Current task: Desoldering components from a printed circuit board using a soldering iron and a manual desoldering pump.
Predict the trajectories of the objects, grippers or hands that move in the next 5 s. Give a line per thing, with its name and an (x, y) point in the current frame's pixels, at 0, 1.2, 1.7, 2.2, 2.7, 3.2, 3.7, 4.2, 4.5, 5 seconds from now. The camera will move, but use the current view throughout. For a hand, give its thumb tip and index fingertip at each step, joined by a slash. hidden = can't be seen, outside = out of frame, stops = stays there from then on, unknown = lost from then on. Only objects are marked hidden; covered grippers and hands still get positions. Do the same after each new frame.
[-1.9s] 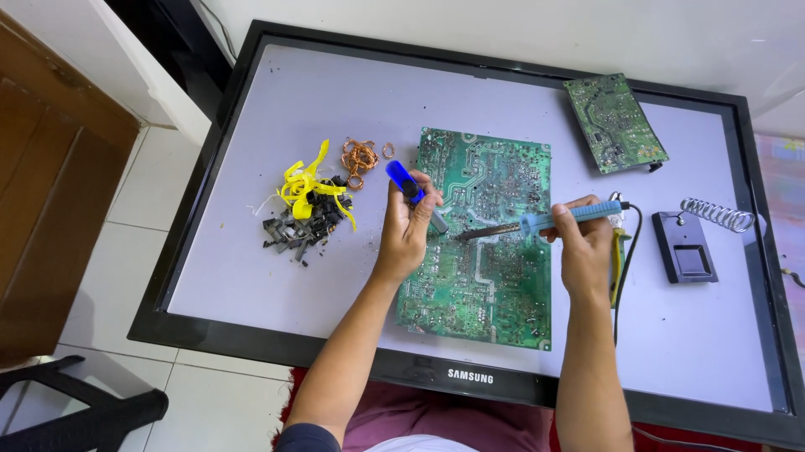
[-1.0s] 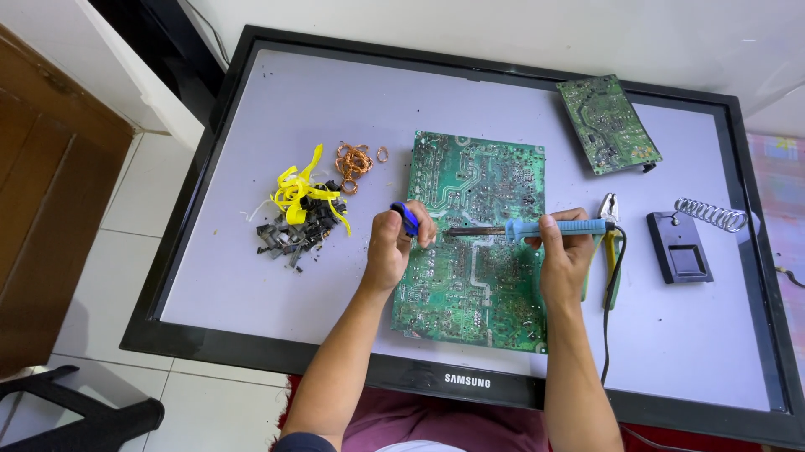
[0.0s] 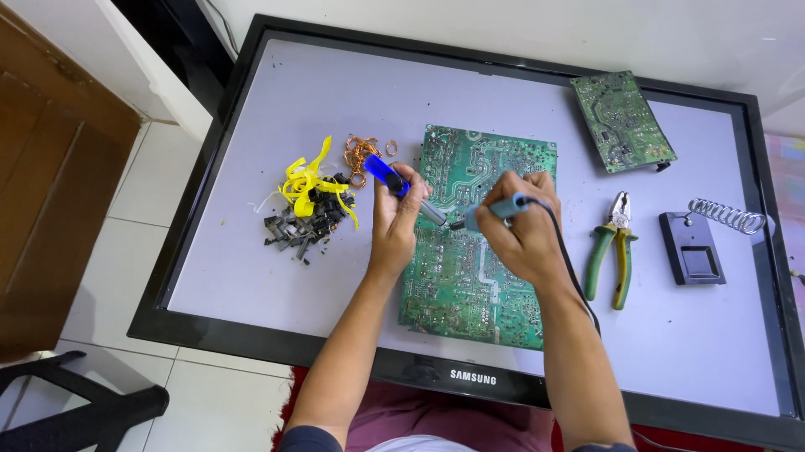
blue soldering iron: (491, 212) (540, 220) (536, 215) (501, 199) (547, 213) (551, 220) (552, 221) (548, 223) (537, 228) (541, 236)
blue and silver desoldering pump: (404, 190) (419, 206) (419, 210) (413, 198) (425, 199) (421, 198) (415, 217) (430, 199) (417, 196) (432, 194)
left hand: (417, 187)/(413, 178) (406, 199)/(435, 208) (412, 202)/(436, 226) (417, 196)/(430, 195) (445, 202)/(440, 193) (437, 199)/(439, 194) (401, 208)/(432, 237) (435, 203)/(455, 209) (424, 193)/(437, 189) (452, 193)/(448, 184)
right hand: (481, 209)/(489, 211) (560, 201)/(561, 212) (550, 190)/(551, 208) (491, 184)/(502, 197) (571, 187)/(566, 207) (581, 198)/(569, 212) (580, 198)/(571, 213) (571, 204)/(565, 218) (547, 211)/(549, 224) (561, 220)/(560, 237)

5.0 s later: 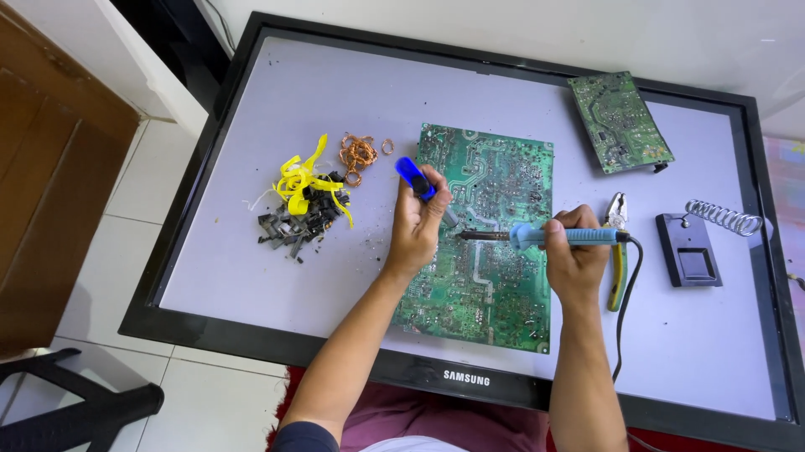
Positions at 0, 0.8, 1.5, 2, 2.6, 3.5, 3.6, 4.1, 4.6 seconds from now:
blue soldering iron: (536, 236) (543, 224) (537, 233) (540, 238) (553, 228) (533, 224) (533, 223) (532, 224) (529, 231)
blue and silver desoldering pump: (425, 192) (406, 195) (413, 196) (409, 193) (430, 197) (407, 210) (410, 212) (415, 187) (403, 188)
left hand: (445, 192)/(441, 183) (417, 195)/(429, 200) (413, 191)/(437, 210) (409, 189)/(431, 189) (450, 198)/(443, 183) (390, 199)/(423, 230) (404, 201)/(427, 232) (419, 188)/(439, 191) (419, 190)/(417, 177)
right hand: (556, 219)/(555, 237) (569, 201)/(561, 218) (554, 217)/(555, 230) (555, 233)/(558, 238) (578, 215)/(579, 222) (563, 200)/(554, 220) (563, 200)/(552, 221) (562, 199)/(553, 221) (547, 210)/(547, 229)

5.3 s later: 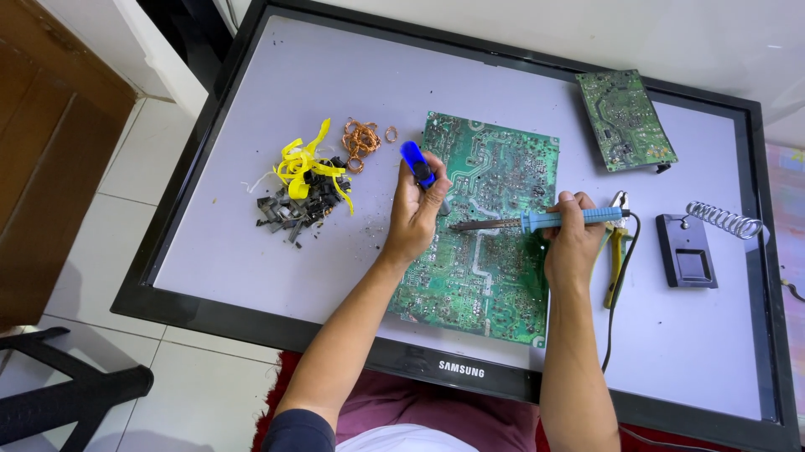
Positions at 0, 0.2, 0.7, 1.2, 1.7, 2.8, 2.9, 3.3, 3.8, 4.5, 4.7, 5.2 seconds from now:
blue soldering iron: (538, 221) (538, 222) (536, 216) (536, 217) (538, 217) (547, 217) (546, 217) (541, 223) (523, 227) (525, 231) (525, 232) (539, 233)
blue and silver desoldering pump: (425, 176) (429, 180) (405, 195) (431, 186) (420, 180) (443, 177) (446, 177) (417, 178) (413, 197) (423, 183) (420, 183) (407, 189)
left hand: (445, 180)/(443, 169) (449, 183)/(448, 178) (383, 185)/(423, 212) (437, 189)/(460, 201) (428, 183)/(448, 184) (464, 184)/(464, 174) (464, 183)/(468, 177) (433, 183)/(443, 183) (411, 183)/(430, 219) (431, 186)/(449, 187) (428, 186)/(445, 192) (415, 187)/(432, 188)
right hand: (565, 194)/(561, 216) (568, 193)/(562, 213) (570, 191)/(557, 213) (571, 190)/(558, 213) (573, 194)/(563, 215) (586, 193)/(573, 214) (584, 193)/(572, 214) (582, 195)/(564, 212) (555, 198)/(543, 213) (547, 219)/(547, 224) (547, 220)/(547, 225) (563, 217)/(565, 228)

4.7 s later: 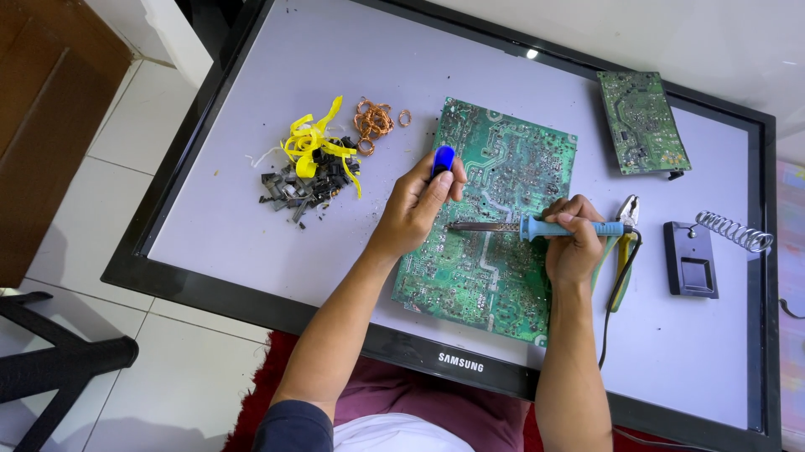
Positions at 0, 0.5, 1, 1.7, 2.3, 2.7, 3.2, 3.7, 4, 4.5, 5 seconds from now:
blue soldering iron: (537, 229) (551, 231) (549, 231) (542, 226) (534, 235) (533, 236) (533, 239) (535, 236) (550, 233) (553, 231) (545, 234)
blue and silver desoldering pump: (441, 169) (427, 174) (449, 180) (434, 181) (444, 172) (441, 171) (437, 173) (434, 183) (438, 185) (454, 188) (439, 178)
left hand: (450, 173)/(466, 181) (437, 173)/(453, 175) (469, 192)/(474, 181) (436, 179)/(454, 199) (450, 177)/(471, 186) (449, 177)/(470, 185) (444, 179)/(463, 188) (439, 179)/(460, 187) (444, 182)/(467, 191) (474, 209)/(482, 192) (458, 191)/(465, 182)
right hand: (561, 218)/(560, 223) (577, 217)/(577, 228) (575, 216)/(578, 225) (569, 207)/(566, 221) (553, 230)/(549, 234) (552, 236)/(547, 235) (550, 240)/(549, 238) (556, 229)/(557, 234) (574, 218)/(580, 231) (580, 216)/(584, 229) (568, 218)/(571, 229)

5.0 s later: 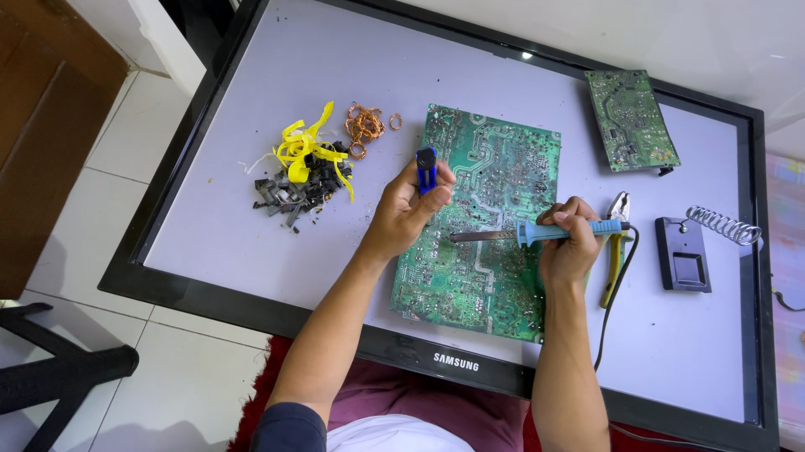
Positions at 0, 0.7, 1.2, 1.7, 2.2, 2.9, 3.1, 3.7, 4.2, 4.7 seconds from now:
blue soldering iron: (536, 232) (530, 233) (528, 231) (527, 230) (534, 233) (550, 200) (560, 188) (566, 189) (589, 177) (542, 195)
blue and silver desoldering pump: (428, 180) (432, 180) (418, 181) (425, 181) (433, 185) (387, 180) (394, 190) (399, 187) (379, 157) (387, 178)
left hand: (446, 191)/(453, 182) (438, 185)/(463, 189) (441, 188)/(443, 165) (447, 193)/(450, 167) (455, 197)/(460, 174) (414, 170)/(406, 167) (416, 196)/(409, 189) (413, 190)/(413, 182) (405, 146)/(400, 142) (376, 159)/(405, 188)
right hand: (558, 216)/(561, 227) (550, 219)/(554, 227) (550, 207)/(547, 223) (552, 199)/(552, 223) (562, 201)/(562, 226) (594, 186)/(570, 199) (602, 186)/(578, 190) (602, 192)/(585, 195) (607, 185)/(608, 179) (572, 189)/(579, 189)

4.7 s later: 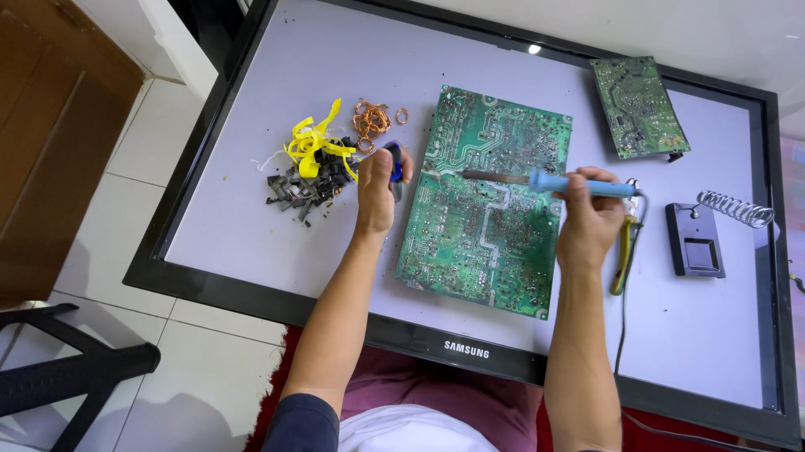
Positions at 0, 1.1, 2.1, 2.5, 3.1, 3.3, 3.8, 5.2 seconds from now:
blue soldering iron: (547, 182) (524, 203) (527, 209) (525, 214) (526, 223) (527, 222) (535, 220) (527, 225)
blue and silver desoldering pump: (394, 168) (396, 168) (384, 159) (375, 162) (393, 174) (401, 179) (380, 171) (391, 180)
left hand: (382, 149)/(412, 178) (400, 153)/(415, 177) (391, 157)/(405, 158) (389, 159)/(392, 155) (411, 174)/(399, 154) (417, 179)/(405, 160) (399, 171)/(392, 158) (425, 191)/(405, 161)
right hand: (577, 174)/(584, 174) (546, 196)/(565, 177) (562, 201)/(577, 192) (560, 206)/(573, 192) (561, 216)/(576, 212) (563, 211)/(576, 209) (571, 211)/(586, 208) (572, 217)/(580, 215)

